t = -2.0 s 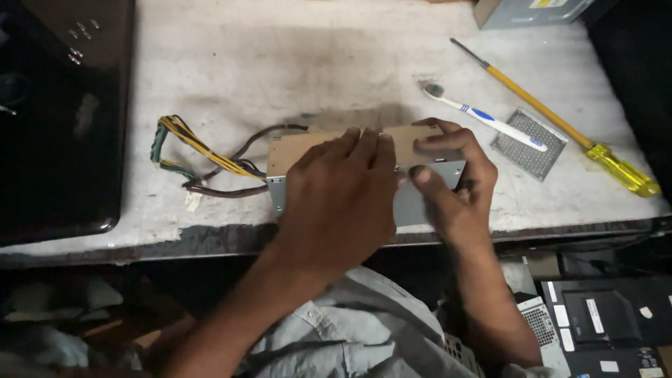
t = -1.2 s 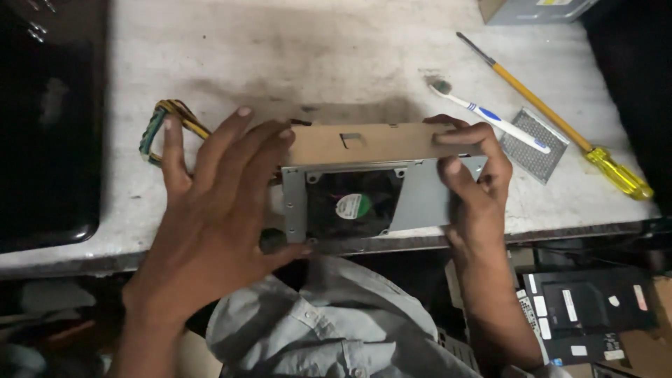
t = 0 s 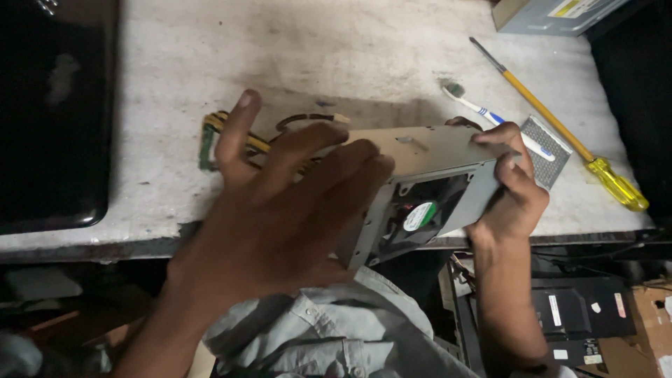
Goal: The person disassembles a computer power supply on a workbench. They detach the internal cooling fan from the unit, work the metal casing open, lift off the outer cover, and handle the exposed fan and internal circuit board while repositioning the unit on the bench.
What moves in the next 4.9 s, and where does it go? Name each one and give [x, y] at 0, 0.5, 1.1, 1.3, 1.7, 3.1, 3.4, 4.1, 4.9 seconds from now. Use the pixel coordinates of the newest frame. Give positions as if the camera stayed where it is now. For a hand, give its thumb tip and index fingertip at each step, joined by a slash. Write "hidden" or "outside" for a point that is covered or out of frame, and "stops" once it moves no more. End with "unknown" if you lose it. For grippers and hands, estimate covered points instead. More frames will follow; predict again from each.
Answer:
power supply unit with cables: [410, 189] [439, 192] [468, 191] [470, 193] [471, 193] [446, 187] [455, 194] [383, 156] [378, 162]
grey metal power supply cover: [430, 212] [464, 203] [501, 189] [503, 191] [502, 189] [478, 188] [484, 196] [391, 153] [386, 161]
black cooling fan: [419, 215] [468, 200] hidden hidden hidden [484, 188] [488, 193] [367, 152] [363, 160]
left hand: [377, 287]/[378, 169] [426, 246]/[451, 140] [477, 242]/[514, 104] [481, 245]/[516, 104] [474, 243]/[521, 100] [455, 267]/[500, 108] [468, 271]/[508, 126] [331, 220]/[307, 95] [296, 221]/[292, 108]
right hand: [507, 159]/[482, 147] [533, 133]/[494, 135] [533, 130]/[499, 120] [534, 128]/[499, 117] [532, 128]/[498, 117] [527, 133]/[495, 122] [528, 139]/[494, 125] [454, 131]/[473, 93] [384, 208]/[408, 158]

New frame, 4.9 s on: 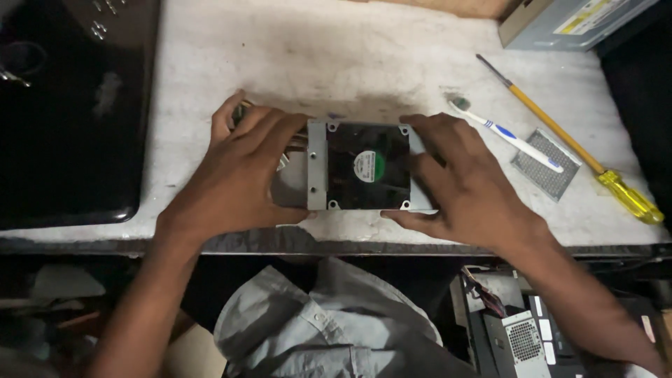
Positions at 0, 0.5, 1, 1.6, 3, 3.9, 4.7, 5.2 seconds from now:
grey metal power supply cover: [391, 167] [392, 166] [391, 167] [387, 169] [394, 210] [397, 232] [394, 181] [398, 192]
black cooling fan: [369, 166] [369, 165] [367, 166] [358, 186] [365, 215] [360, 239] [371, 181] [375, 190]
left hand: [306, 223]/[304, 118] [304, 225]/[301, 118] [308, 223]/[303, 112] [300, 228]/[303, 118] [289, 174]/[301, 148] [311, 199]/[314, 166] [286, 196]/[306, 116] [312, 231]/[308, 125]
right hand: [388, 211]/[411, 164] [385, 213]/[417, 190] [347, 143]/[338, 121] [324, 153]/[312, 139] [372, 181]/[366, 170] [372, 225]/[373, 213] [381, 229]/[367, 137] [383, 234]/[372, 149]

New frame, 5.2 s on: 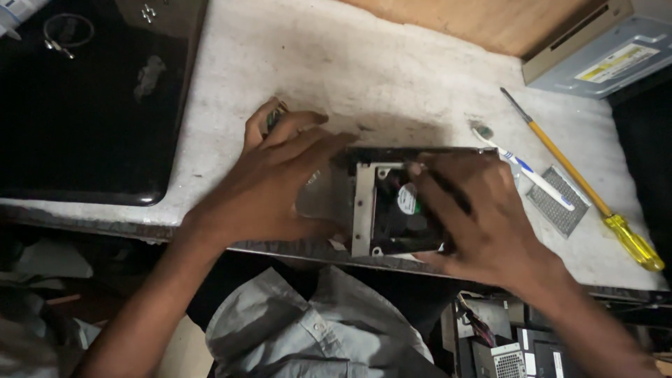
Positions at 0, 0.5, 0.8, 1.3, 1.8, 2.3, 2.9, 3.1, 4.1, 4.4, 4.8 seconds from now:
power supply unit with cables: [420, 192] [419, 195] [418, 193] [422, 190] [429, 170] [443, 147] [449, 145] [444, 145] [441, 150] stops
grey metal power supply cover: [433, 210] [434, 219] [430, 201] [434, 195] [434, 170] [446, 142] [453, 142] [447, 141] [446, 148] [439, 142] [441, 143]
black cooling fan: [410, 205] [410, 213] [410, 197] [414, 192] [418, 165] [415, 104] [420, 106] [417, 103] [415, 107] [410, 102] [414, 101]
left hand: [338, 238]/[350, 134] [341, 244]/[347, 140] [336, 242]/[342, 136] [340, 235]/[344, 132] [332, 180]/[372, 95] [438, 237]/[494, 142] [468, 229]/[518, 136] [464, 227]/[509, 143] [450, 227]/[514, 149] [450, 217]/[502, 141] [452, 220]/[508, 140]
right hand: [409, 249]/[416, 166] [414, 258]/[418, 179] [415, 246]/[410, 159] [422, 243]/[415, 151] [413, 221]/[430, 126] [541, 185]/[557, 159] [477, 233]/[509, 194] [474, 223]/[507, 198] [477, 231]/[501, 195] [479, 224]/[505, 198] [478, 219]/[505, 201]

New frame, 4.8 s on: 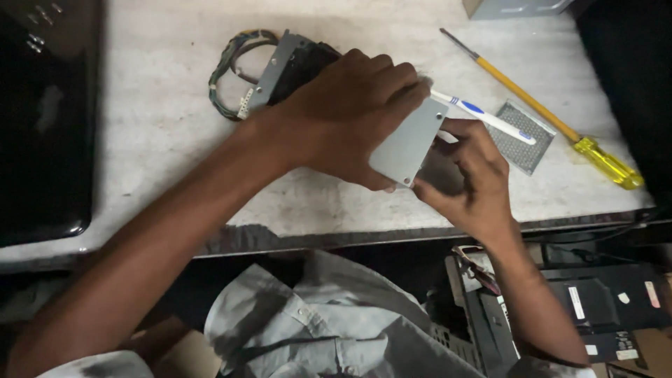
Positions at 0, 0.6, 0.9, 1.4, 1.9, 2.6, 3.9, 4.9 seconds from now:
power supply unit with cables: [352, 113] [349, 110] [348, 110] [352, 110] [348, 114] [346, 120] [351, 131] [366, 148]
black cooling fan: [309, 69] [300, 70] [301, 67] [302, 66] [298, 70] [291, 70] hidden hidden
left hand: [384, 185]/[418, 87] [393, 184]/[417, 81] [393, 178]/[417, 81] [386, 178]/[413, 81] [384, 186]/[415, 87] [379, 183]/[412, 82] [357, 124]/[331, 63] [358, 145]/[333, 46]
right hand: [415, 178]/[436, 153] [416, 178]/[430, 145] [411, 179]/[425, 119] [417, 178]/[422, 120] [388, 202]/[419, 114] [391, 192]/[423, 106] [382, 154]/[392, 89] [373, 171]/[404, 81]

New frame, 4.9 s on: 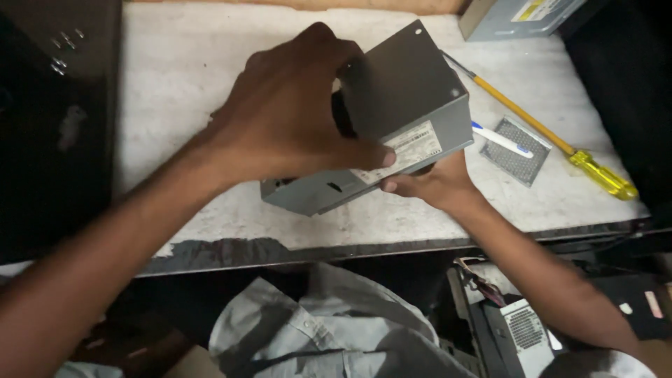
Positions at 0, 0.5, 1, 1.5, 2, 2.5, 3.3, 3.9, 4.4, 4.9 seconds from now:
power supply unit with cables: [373, 163] [386, 174] [392, 167] [374, 165] stops
grey metal power supply cover: [373, 121] [400, 85] [335, 12] [278, 73] stops
black cooling fan: hidden hidden [370, 162] [367, 152] [411, 99] [413, 109] [370, 134] [383, 120] [384, 148] [363, 152]
left hand: [368, 161]/[344, 70] [433, 137]/[426, 30] [325, 43]/[324, 5] [300, 98]/[316, 58] [297, 127]/[301, 75] [339, 172]/[326, 48] [334, 187]/[308, 84] [332, 176]/[309, 80] [306, 181]/[326, 96] [307, 201]/[319, 101]
right hand: [379, 185]/[407, 100] [411, 193]/[422, 118] [455, 209]/[478, 119] [392, 184]/[379, 120] [428, 70]/[411, 61] [432, 76]/[416, 65] [383, 195]/[362, 100] [362, 162]/[389, 73] [390, 200]/[389, 109] [377, 208]/[363, 118]

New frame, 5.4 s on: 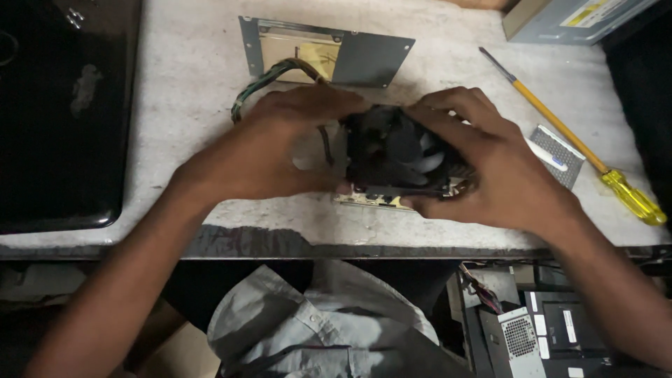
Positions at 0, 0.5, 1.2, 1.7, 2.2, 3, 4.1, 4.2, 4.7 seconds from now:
black cooling fan: [400, 149] [441, 133] [426, 124] [395, 157] [396, 156] [470, 87] [408, 145] stops
left hand: [343, 197]/[366, 102] [342, 192]/[366, 105] [338, 195]/[374, 157] [343, 204]/[367, 100] [348, 205]/[354, 103] [341, 195]/[359, 157] [346, 202]/[377, 96] [348, 202]/[378, 92] [348, 201]/[384, 91]
right hand: [416, 208]/[411, 114] [442, 187]/[443, 96] [423, 190]/[452, 83] [407, 219]/[403, 128] [410, 215]/[400, 123] [464, 149]/[500, 46] [421, 202]/[424, 113] [423, 202]/[426, 114] [413, 205]/[427, 117]

